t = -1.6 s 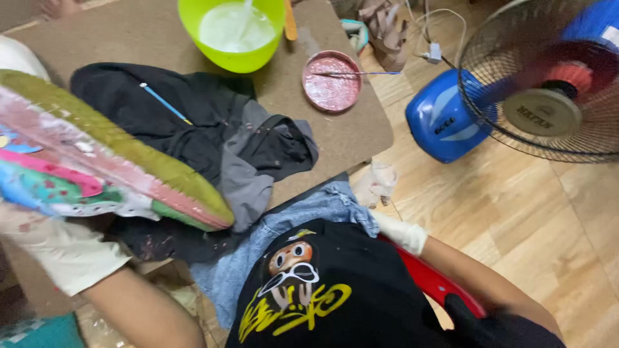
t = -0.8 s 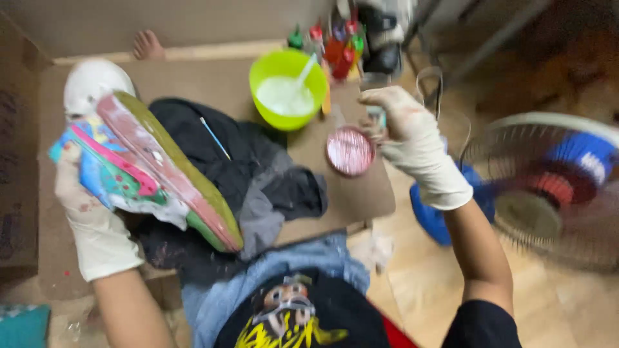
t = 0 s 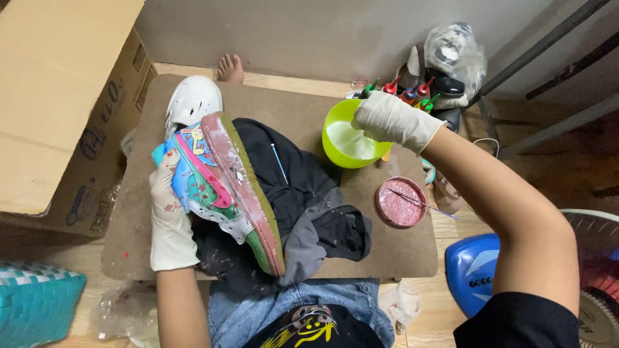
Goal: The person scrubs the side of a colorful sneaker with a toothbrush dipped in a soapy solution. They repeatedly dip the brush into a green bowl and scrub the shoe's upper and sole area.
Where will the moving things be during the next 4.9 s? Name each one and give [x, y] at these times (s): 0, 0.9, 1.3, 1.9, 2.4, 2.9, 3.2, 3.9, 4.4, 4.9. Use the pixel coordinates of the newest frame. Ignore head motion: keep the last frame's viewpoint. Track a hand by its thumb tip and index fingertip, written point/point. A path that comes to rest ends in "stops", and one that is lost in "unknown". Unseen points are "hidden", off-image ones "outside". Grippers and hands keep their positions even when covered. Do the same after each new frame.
colorful painted sneaker: [222, 186] [218, 183] [223, 186] [238, 189] [240, 192] [234, 197] [230, 208] [258, 226] [259, 231] [254, 232]
white toothbrush: [360, 136] [379, 145] [387, 151] [382, 151] [367, 154] [284, 193] [286, 196] [295, 204] [282, 189] [287, 226]
left hand: [169, 154]/[186, 144] [166, 151]/[184, 141] [173, 151]/[191, 139] [193, 145]/[208, 133] [196, 145]/[213, 137] [195, 151]/[208, 141] [189, 166]/[211, 154] [215, 169]/[230, 167] [223, 178]/[234, 173] [223, 176]/[239, 171]
right hand: [369, 134]/[364, 130] [399, 133]/[400, 132] [413, 157]/[422, 162] [394, 172]/[402, 175] [381, 166]/[385, 161] [313, 198]/[320, 199] [304, 205]/[313, 199] [318, 209]/[328, 210] [299, 205]/[313, 205] [301, 212]/[316, 207]

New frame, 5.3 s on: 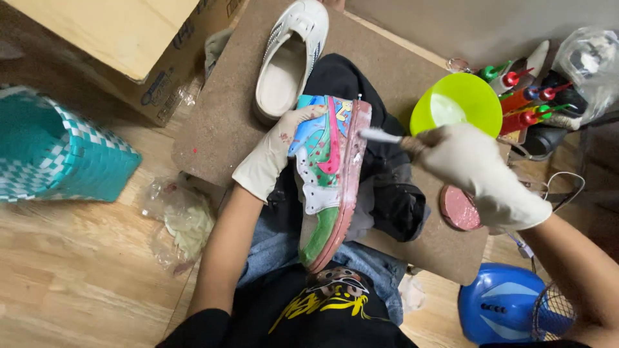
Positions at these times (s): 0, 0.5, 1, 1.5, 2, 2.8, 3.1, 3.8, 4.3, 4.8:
white toothbrush: [388, 138] [380, 144] [370, 153] [368, 159] [377, 140] [375, 141] [373, 143] [363, 156] [373, 143] [373, 145]
right hand: [392, 165]/[407, 167] [389, 166]/[407, 168] [385, 163]/[400, 180] [386, 151]/[398, 154] [380, 158]/[393, 158] [376, 160]/[389, 157] [373, 167]/[385, 161] [376, 161]/[389, 161] [386, 144]/[403, 151] [378, 163]/[391, 164]

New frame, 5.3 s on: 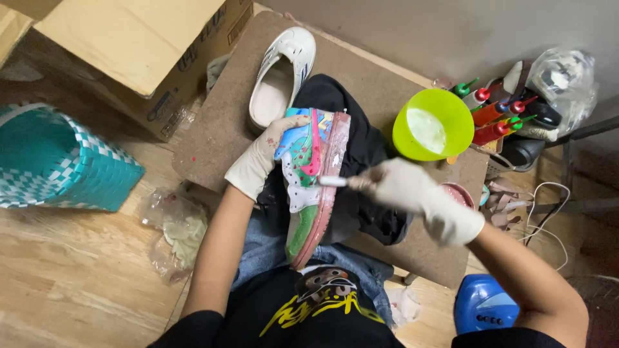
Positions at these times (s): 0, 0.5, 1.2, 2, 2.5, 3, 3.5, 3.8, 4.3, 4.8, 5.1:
white toothbrush: [341, 182] [335, 187] [362, 141] [366, 139] [364, 153] [354, 185] [348, 181] [345, 192] [351, 183] [359, 160] [357, 156]
right hand: [357, 172]/[364, 173] [350, 171]/[368, 173] [356, 165]/[375, 173] [364, 162]/[377, 165] [366, 174]/[374, 174] [370, 183]/[383, 187] [364, 186]/[365, 180] [360, 189]/[361, 189] [363, 185]/[371, 187] [360, 181]/[366, 182] [358, 178]/[365, 180]

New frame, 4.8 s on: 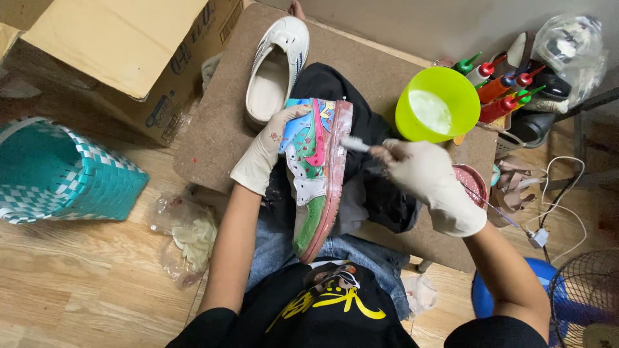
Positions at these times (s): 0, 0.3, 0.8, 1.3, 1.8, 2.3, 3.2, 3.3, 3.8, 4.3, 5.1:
white toothbrush: [363, 147] [360, 143] [359, 141] [352, 150] [354, 158] [351, 164] [356, 157] [353, 170] [356, 175] [351, 178] [353, 163]
right hand: [365, 169]/[371, 170] [362, 166]/[370, 167] [361, 160]/[369, 157] [359, 166]/[365, 163] [360, 173]/[365, 172] [364, 173]/[372, 170] [368, 154]/[376, 157] [365, 162]/[375, 163] [369, 166]/[384, 169] [365, 169]/[377, 166] [356, 177]/[369, 171]

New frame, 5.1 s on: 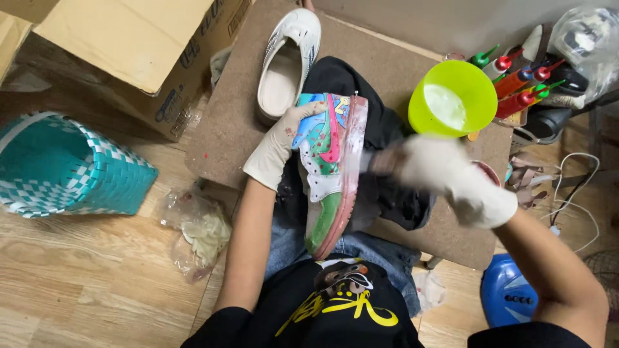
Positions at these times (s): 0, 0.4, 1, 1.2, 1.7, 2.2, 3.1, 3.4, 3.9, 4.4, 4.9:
white toothbrush: [366, 161] [362, 182] [375, 148] [370, 171] [368, 159] [370, 162] [387, 163] [370, 182] [375, 159] [369, 146] [378, 156]
right hand: [369, 176]/[382, 169] [381, 166]/[391, 164] [378, 175]/[385, 172] [380, 179]/[390, 175] [381, 163]/[396, 162] [387, 173]/[395, 164] [395, 177]/[401, 182] [383, 189]/[392, 188] [382, 175]/[385, 175] [367, 186]/[385, 189] [377, 186]/[395, 191]

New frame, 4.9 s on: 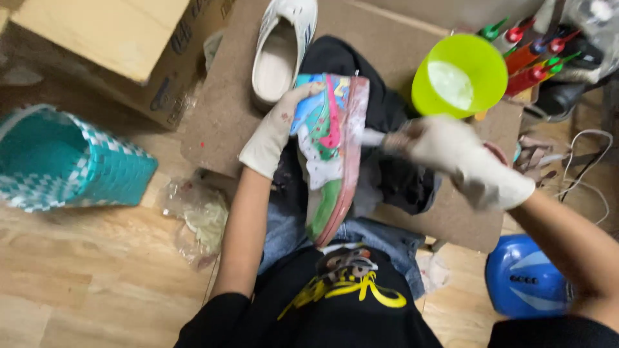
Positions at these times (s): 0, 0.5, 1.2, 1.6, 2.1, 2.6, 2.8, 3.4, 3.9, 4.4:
white toothbrush: [377, 138] [371, 150] [367, 161] [372, 132] [374, 125] [382, 120] [378, 125] [390, 114] [364, 149] [368, 150]
right hand: [376, 171]/[396, 175] [375, 171]/[395, 170] [379, 150]/[399, 150] [383, 144]/[401, 142] [387, 136]/[400, 132] [391, 145]/[397, 142] [391, 151]/[394, 140] [399, 141]/[403, 134] [390, 140]/[394, 136] [392, 138]/[400, 136]

